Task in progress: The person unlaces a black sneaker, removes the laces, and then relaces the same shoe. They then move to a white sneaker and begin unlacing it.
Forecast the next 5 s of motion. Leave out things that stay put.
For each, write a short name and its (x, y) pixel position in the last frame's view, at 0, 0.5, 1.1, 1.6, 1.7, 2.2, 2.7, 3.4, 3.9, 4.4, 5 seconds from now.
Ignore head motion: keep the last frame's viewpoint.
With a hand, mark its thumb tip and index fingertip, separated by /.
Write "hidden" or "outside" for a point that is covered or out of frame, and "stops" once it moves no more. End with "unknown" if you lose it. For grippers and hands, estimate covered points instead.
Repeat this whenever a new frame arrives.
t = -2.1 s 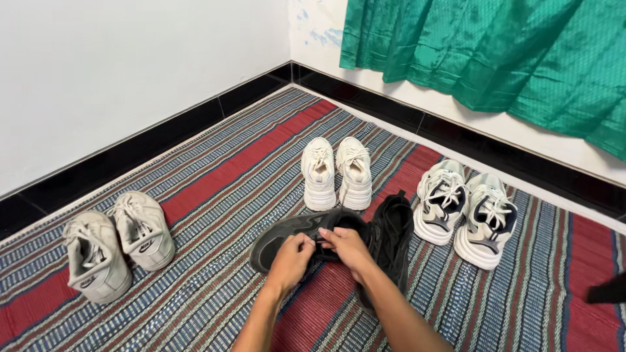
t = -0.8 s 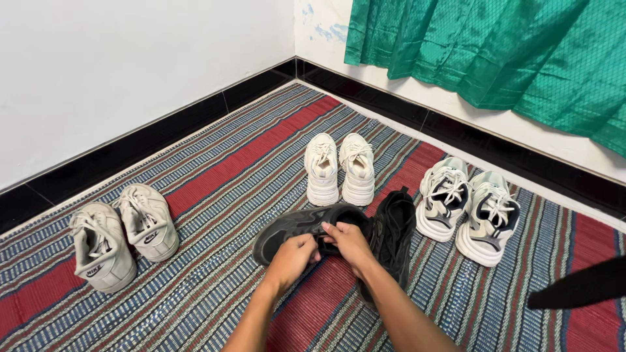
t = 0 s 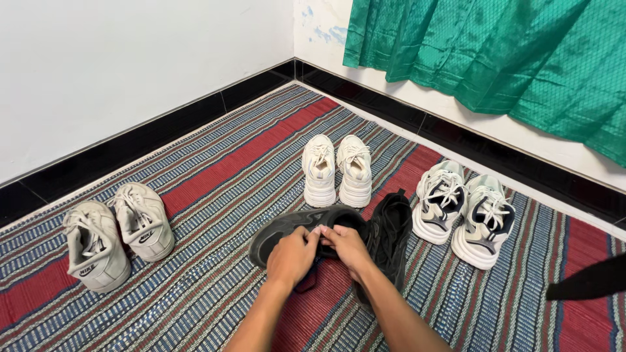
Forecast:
black shoelace: (316, 246) (324, 244) (317, 246) (322, 242) (322, 242) (252, 224) (293, 212) stops
left hand: (314, 232)/(307, 244) (314, 232)/(307, 244) (307, 235)/(307, 249) (306, 229)/(303, 242) (308, 229)/(305, 242) (233, 165)/(243, 175) (263, 184)/(252, 172) (282, 229)/(279, 215) (238, 219)/(247, 213) (257, 200)/(264, 195) (300, 229)/(298, 205)
right hand: (322, 227)/(315, 234) (322, 228)/(316, 235) (320, 226)/(315, 234) (319, 229)/(317, 235) (319, 231)/(316, 236) (317, 226)/(315, 234) (315, 235)/(312, 230) (318, 253)/(310, 234) (319, 248)/(310, 231) (318, 219)/(314, 208) (308, 226)/(305, 215)

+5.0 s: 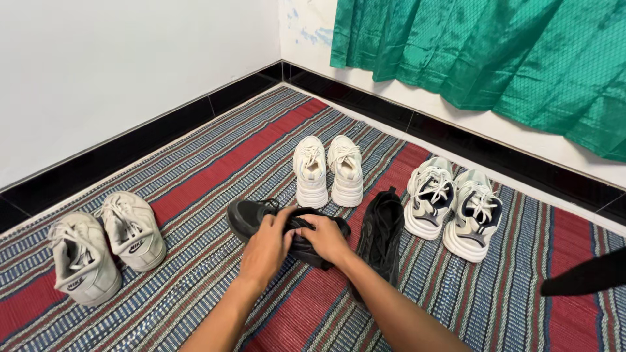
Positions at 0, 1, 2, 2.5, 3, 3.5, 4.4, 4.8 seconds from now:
black sneaker: (291, 233) (299, 238) (301, 248) (302, 244) (303, 247) (302, 240) stops
black shoelace: (269, 205) (269, 205) (274, 230) (283, 225) (285, 225) (287, 221) (295, 220) (288, 222)
left hand: (291, 235)/(289, 211) (295, 240)/(293, 236) (302, 246)/(297, 255) (294, 245)/(295, 257) (300, 244)/(298, 252) (307, 238)/(298, 246) (303, 246)/(297, 251) (302, 247)/(294, 258)
right hand: (299, 231)/(296, 220) (305, 235)/(307, 233) (307, 237)/(308, 235) (310, 232)/(311, 231) (306, 238)/(309, 235) (308, 233)/(307, 232) (308, 239)/(311, 235) (311, 236)/(312, 233)

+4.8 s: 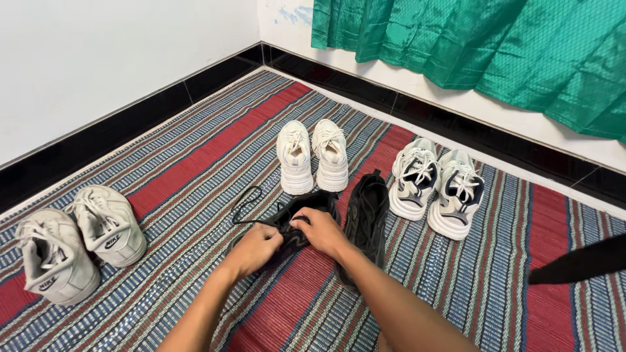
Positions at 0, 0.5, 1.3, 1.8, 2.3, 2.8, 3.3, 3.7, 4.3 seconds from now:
black sneaker: (287, 228) (284, 226) (283, 217) (284, 218) (285, 220) (280, 224) (275, 222) (275, 221) (284, 225)
black shoelace: (250, 211) (249, 210) (248, 201) (248, 202) (249, 203) (260, 219) (260, 227) (259, 229) (326, 174)
left hand: (284, 235)/(276, 246) (281, 238)/(277, 247) (287, 229)/(282, 227) (284, 226)/(279, 226) (284, 229)/(279, 230) (265, 225)/(261, 236) (269, 252)/(255, 242) (260, 236)/(255, 236) (259, 225)/(255, 207)
right hand: (294, 223)/(295, 220) (294, 221)/(295, 219) (292, 216)/(290, 217) (296, 217)/(290, 219) (296, 216)/(292, 218) (292, 222)/(292, 218) (278, 234)/(274, 212) (268, 230)/(267, 221) (372, 128)/(385, 122)

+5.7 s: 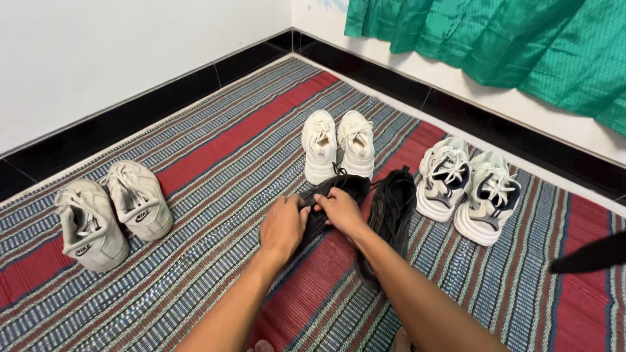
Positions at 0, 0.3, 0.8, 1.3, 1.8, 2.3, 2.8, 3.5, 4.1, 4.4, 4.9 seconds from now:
black shoelace: (311, 200) (310, 202) (307, 207) (312, 214) (307, 224) (306, 222) (310, 217) (307, 219) (308, 221) (314, 218) (312, 222)
left hand: (307, 211)/(299, 209) (311, 211)/(301, 206) (306, 209)/(296, 208) (308, 212)/(298, 216) (303, 210)/(300, 223) (298, 209)/(300, 221) (308, 213)/(303, 220) (301, 213)/(299, 221) (300, 215)/(299, 226) (313, 212)/(303, 217) (309, 209)/(299, 215)
right hand: (317, 197)/(320, 204) (313, 202)/(312, 208) (313, 203)/(306, 206) (319, 210)/(313, 213) stops

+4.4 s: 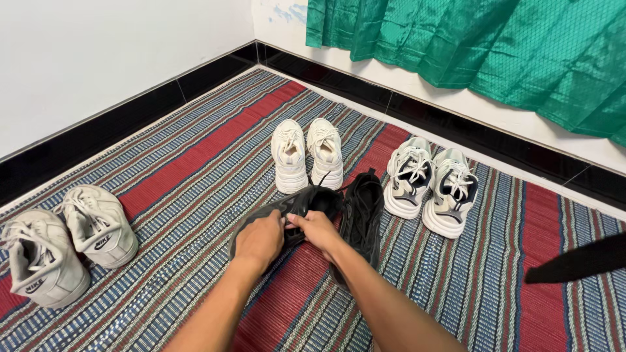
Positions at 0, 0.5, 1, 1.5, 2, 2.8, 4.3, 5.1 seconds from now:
black shoelace: (286, 227) (284, 232) (280, 234) (277, 233) (274, 233) (270, 229) (226, 221) (210, 226)
left hand: (284, 221)/(275, 227) (280, 219)/(271, 226) (274, 221)/(266, 231) (270, 219)/(268, 231) (264, 216)/(267, 228) (266, 200)/(262, 206) (190, 147)/(164, 147) (274, 226)/(275, 228)
right hand: (292, 218)/(287, 222) (290, 215)/(286, 222) (289, 214)/(284, 221) (291, 213)/(285, 218) (291, 212)/(287, 219) (291, 212)/(289, 221) (292, 220)/(298, 210) (290, 223)/(294, 220)

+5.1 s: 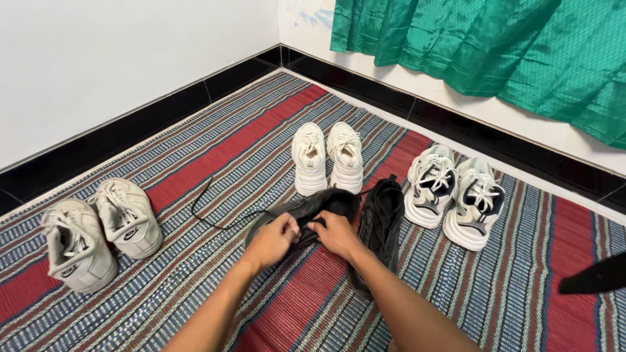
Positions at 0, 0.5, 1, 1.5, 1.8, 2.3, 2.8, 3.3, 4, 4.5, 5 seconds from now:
black shoelace: (235, 223) (237, 223) (237, 223) (297, 231) (277, 227) (297, 226) (294, 233) (296, 236) (297, 237) (304, 233) (302, 235)
left hand: (296, 226)/(295, 229) (290, 225)/(290, 235) (282, 221)/(287, 231) (301, 231)/(293, 239) (275, 226)/(270, 229) (295, 232)/(292, 230) (291, 230)/(291, 238) (295, 231)/(294, 238) (288, 224)/(295, 235) (302, 226)/(297, 233) (302, 228)/(296, 236)

